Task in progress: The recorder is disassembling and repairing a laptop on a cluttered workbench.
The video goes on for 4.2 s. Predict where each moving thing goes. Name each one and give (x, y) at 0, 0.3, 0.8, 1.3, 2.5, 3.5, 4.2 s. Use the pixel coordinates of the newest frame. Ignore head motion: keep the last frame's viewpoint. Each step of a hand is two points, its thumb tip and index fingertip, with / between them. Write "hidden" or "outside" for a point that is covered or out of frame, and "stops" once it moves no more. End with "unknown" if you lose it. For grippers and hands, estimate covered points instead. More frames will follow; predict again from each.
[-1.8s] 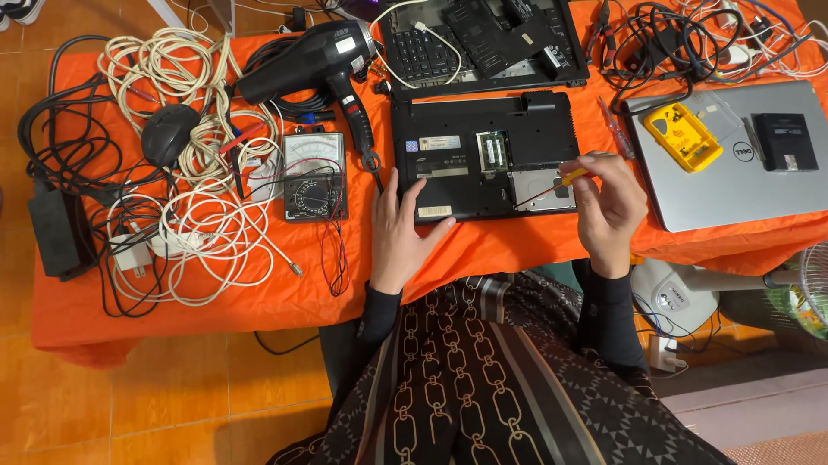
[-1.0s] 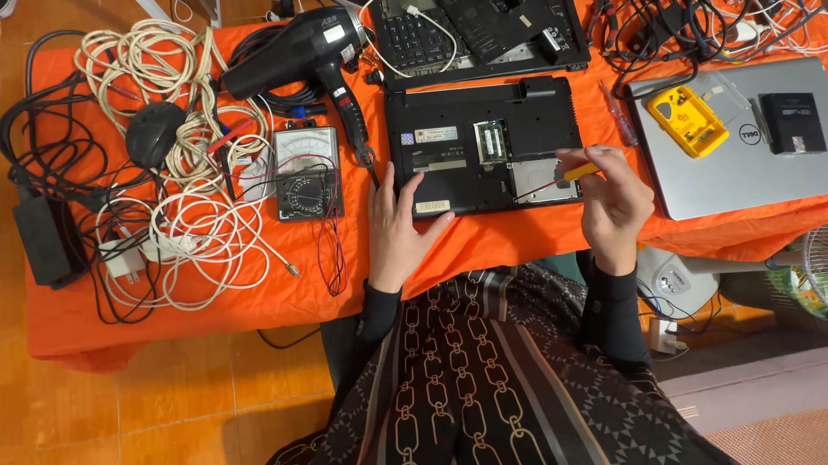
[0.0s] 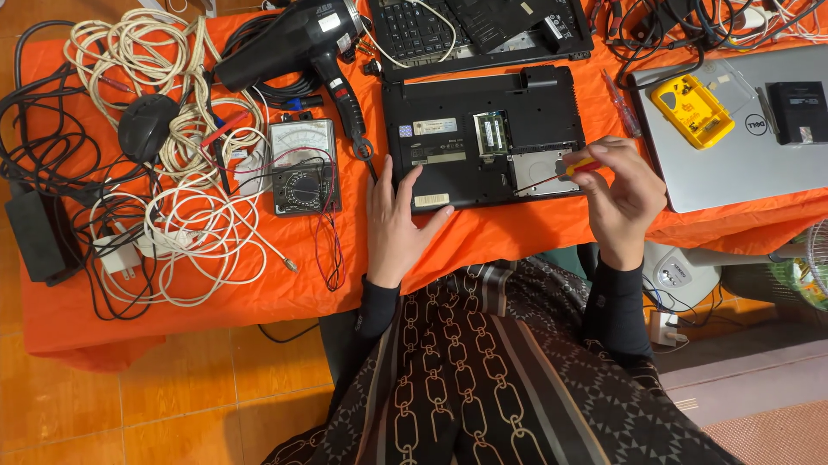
yellow and red handled screwdriver: (560, 174) (561, 167) (563, 165) (567, 165) (577, 166) (570, 156) (564, 173)
right hand: (574, 169)/(592, 145) (580, 163)/(587, 134) (586, 162)/(596, 126) (591, 157)/(598, 129) (590, 167)/(606, 141) (594, 146)/(593, 123) (576, 165)/(588, 149)

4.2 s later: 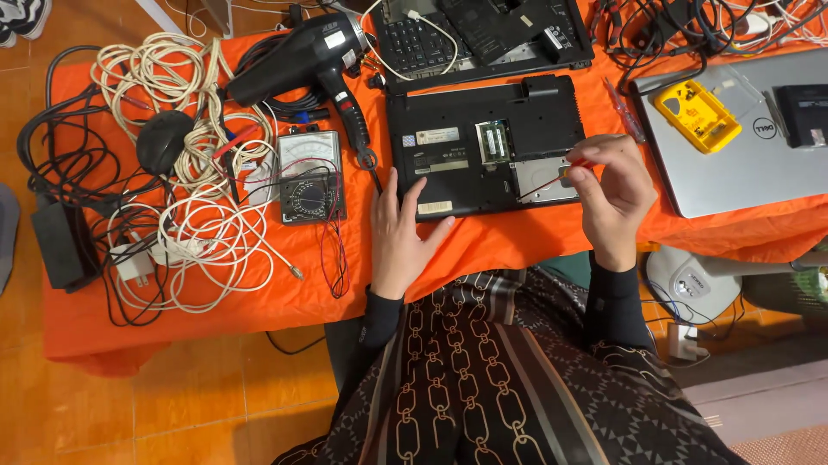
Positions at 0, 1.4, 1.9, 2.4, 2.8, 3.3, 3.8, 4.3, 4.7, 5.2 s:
right hand: (571, 169)/(582, 153) (578, 167)/(586, 145) (572, 167)/(588, 146) (578, 162)/(597, 144) (575, 164)/(588, 139) stops

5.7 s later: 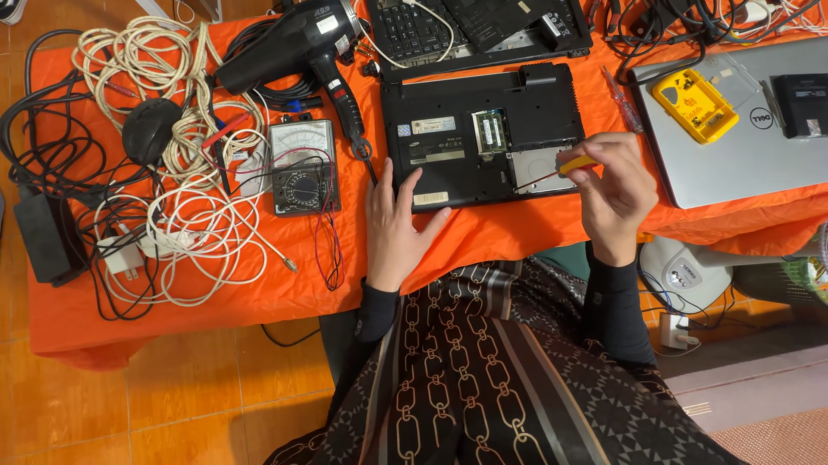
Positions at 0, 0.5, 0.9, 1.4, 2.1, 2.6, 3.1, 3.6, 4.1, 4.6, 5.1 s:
yellow and red handled screwdriver: (556, 172) (560, 169) (584, 150) (632, 129) (646, 128) (640, 130) (652, 131) (649, 124) (624, 116) (620, 117) (606, 127)
left hand: (446, 209)/(416, 169) (445, 209)/(416, 169) (444, 209)/(413, 168) (398, 173)/(384, 156) (393, 187)/(376, 170) (395, 184)/(375, 164) (410, 187)/(378, 157) (423, 202)/(383, 162) (447, 223)/(386, 159) (426, 207)/(386, 162) (402, 193)/(364, 163)
right hand: (570, 164)/(584, 141) (568, 164)/(584, 144) (596, 150)/(629, 120) (658, 124)/(698, 96) (665, 121)/(689, 98) (673, 117)/(695, 97) (701, 108)/(715, 90) (698, 99)/(714, 81) (669, 98)/(692, 82) (659, 101)/(682, 82) (635, 111)/(651, 80)

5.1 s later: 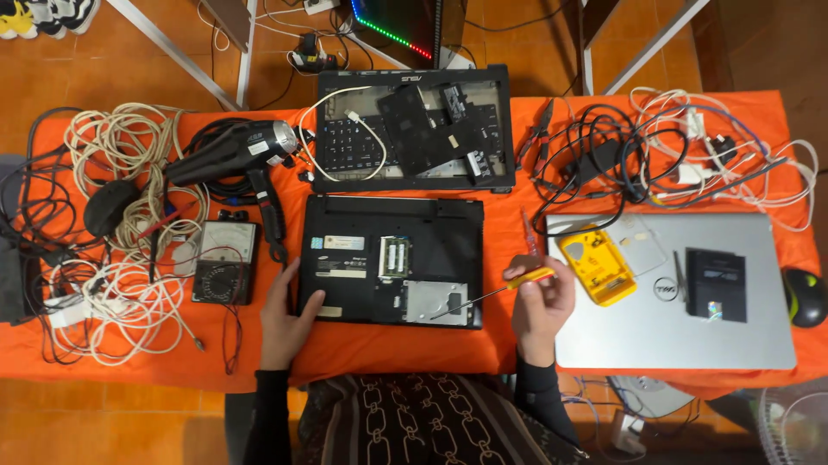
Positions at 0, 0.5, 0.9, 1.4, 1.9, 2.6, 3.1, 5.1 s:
yellow and red handled screwdriver: (498, 291) (503, 296) (510, 290) (525, 289) (549, 288) (626, 317) (613, 300) hidden
left hand: (321, 293)/(295, 261) (347, 313)/(307, 258) (351, 330)/(312, 259) (343, 322)/(306, 256) (338, 319)/(304, 251) (353, 297)/(304, 233) (350, 289)/(309, 235) (405, 327)/(397, 278)
right hand: (528, 283)/(549, 259) (527, 288)/(539, 261) (547, 283)/(570, 259) (562, 296)/(598, 283) (587, 303)/(632, 292) (672, 354)/(696, 343) (655, 343)/(665, 328) (714, 197)/(711, 202)

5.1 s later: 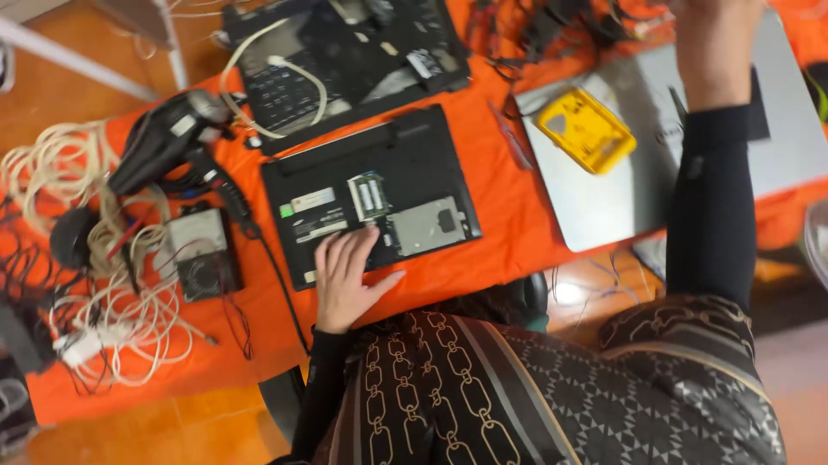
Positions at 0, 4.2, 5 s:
yellow and red handled screwdriver: hidden (600, 94) (526, 87)
left hand: (400, 270)/(370, 227) (395, 252)/(361, 219) (392, 246)/(368, 218)
right hand: outside (724, 89)/(710, 98) (578, 39)/(566, 54)

